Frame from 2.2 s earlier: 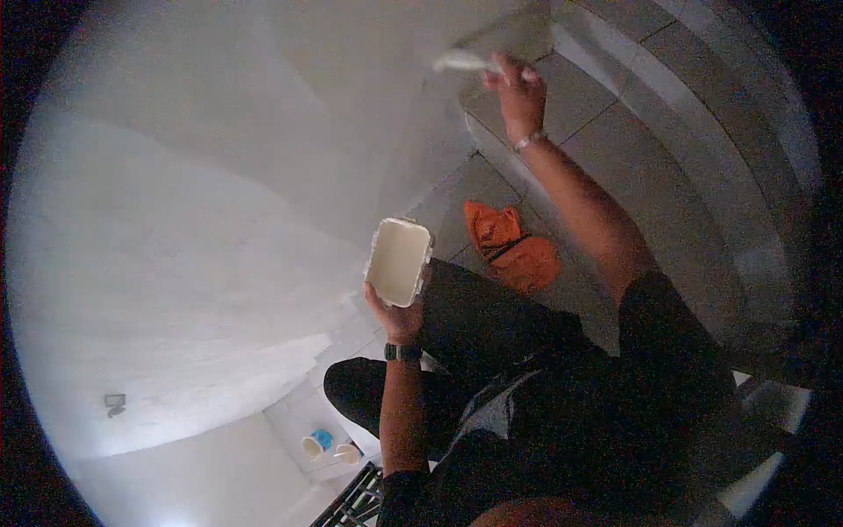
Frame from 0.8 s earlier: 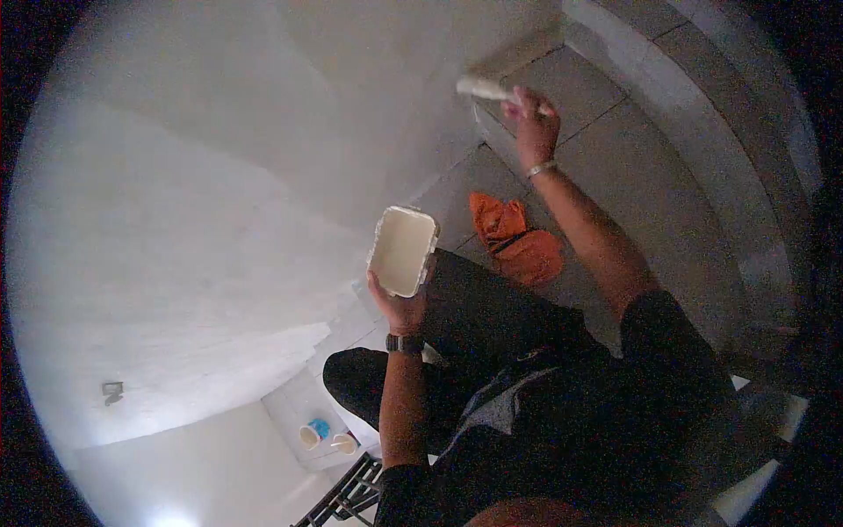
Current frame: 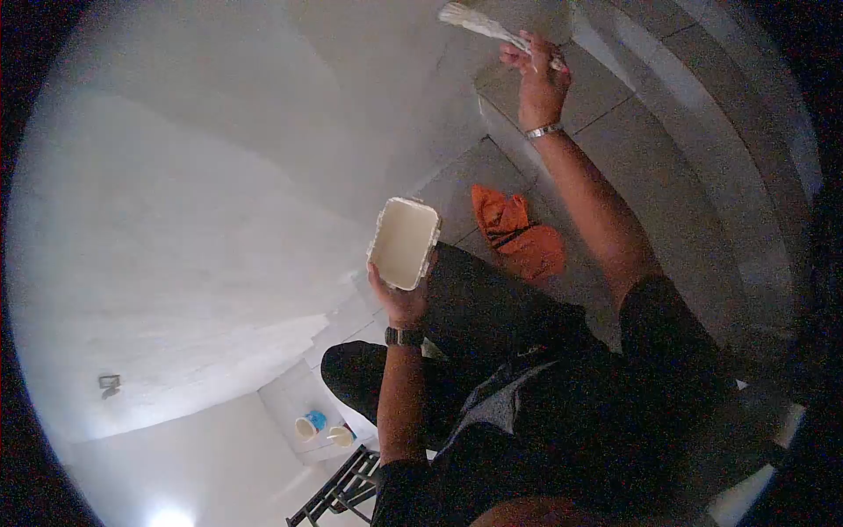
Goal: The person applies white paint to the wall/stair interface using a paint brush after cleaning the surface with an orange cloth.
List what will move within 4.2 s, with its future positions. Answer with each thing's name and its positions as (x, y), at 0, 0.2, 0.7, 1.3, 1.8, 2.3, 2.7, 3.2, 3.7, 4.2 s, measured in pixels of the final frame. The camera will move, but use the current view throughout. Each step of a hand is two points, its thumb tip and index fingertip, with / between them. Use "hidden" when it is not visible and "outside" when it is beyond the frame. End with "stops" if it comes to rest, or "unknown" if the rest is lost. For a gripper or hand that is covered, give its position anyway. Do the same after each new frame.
white paint brush: (498, 33) (503, 87) (432, 220) (418, 249) (461, 195) (471, 161) (463, 31) (478, 2) (486, 31) (469, 8)
left hand: (369, 263)/(395, 237) (368, 264)/(395, 239) (369, 262)/(395, 239) (379, 256)/(399, 238) (374, 256)/(399, 228) (387, 261)/(408, 231) (384, 250)/(403, 224) (377, 261)/(397, 235) stops
right hand: (530, 40)/(520, 39) (524, 90)/(519, 90) (461, 228)/(445, 207) (448, 257)/(429, 250) (500, 176)/(486, 183) (508, 164)/(496, 155) (512, 32)/(496, 27) outside (512, 28)/(504, 28) (500, 22)/(482, 7)

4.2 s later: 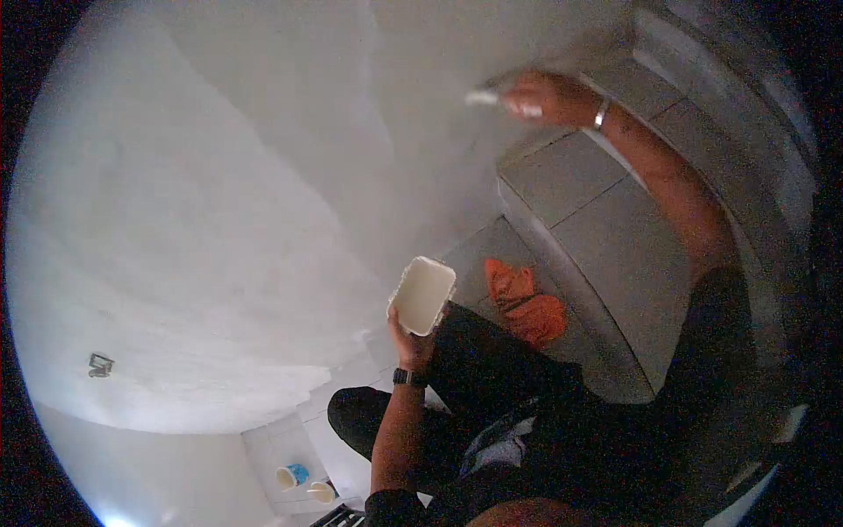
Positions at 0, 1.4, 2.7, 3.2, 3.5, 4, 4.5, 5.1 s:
white paint brush: (498, 100) (504, 165) (488, 156) (497, 165) (503, 170) (489, 204) (489, 154) (488, 167)
left hand: (392, 308)/(416, 289) (395, 307)/(417, 290) (399, 306)/(414, 292) (397, 306)/(417, 290) (396, 305)/(415, 292) (393, 307)/(414, 291) (398, 306)/(415, 290) (415, 306)/(412, 294)
right hand: (520, 114)/(508, 100) (526, 178)/(513, 169) (511, 177)/(502, 166) (519, 79)/(513, 66) (521, 186)/(513, 175) (505, 219)/(497, 210) (511, 177)/(503, 165) (506, 177)/(501, 168)

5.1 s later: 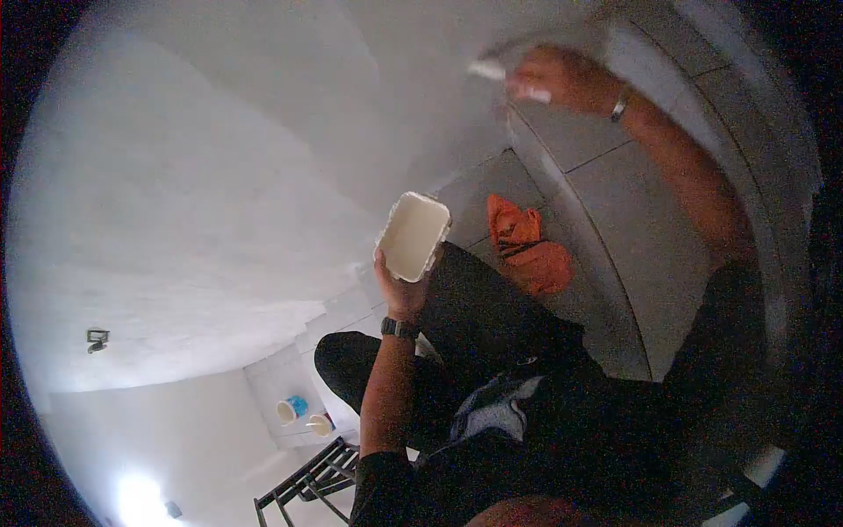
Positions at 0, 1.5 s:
white paint brush: (504, 78) (504, 134)
left hand: (403, 252)/(401, 233) (380, 250)/(405, 228)
right hand: (529, 93)/(522, 81) (524, 158)/(517, 145)

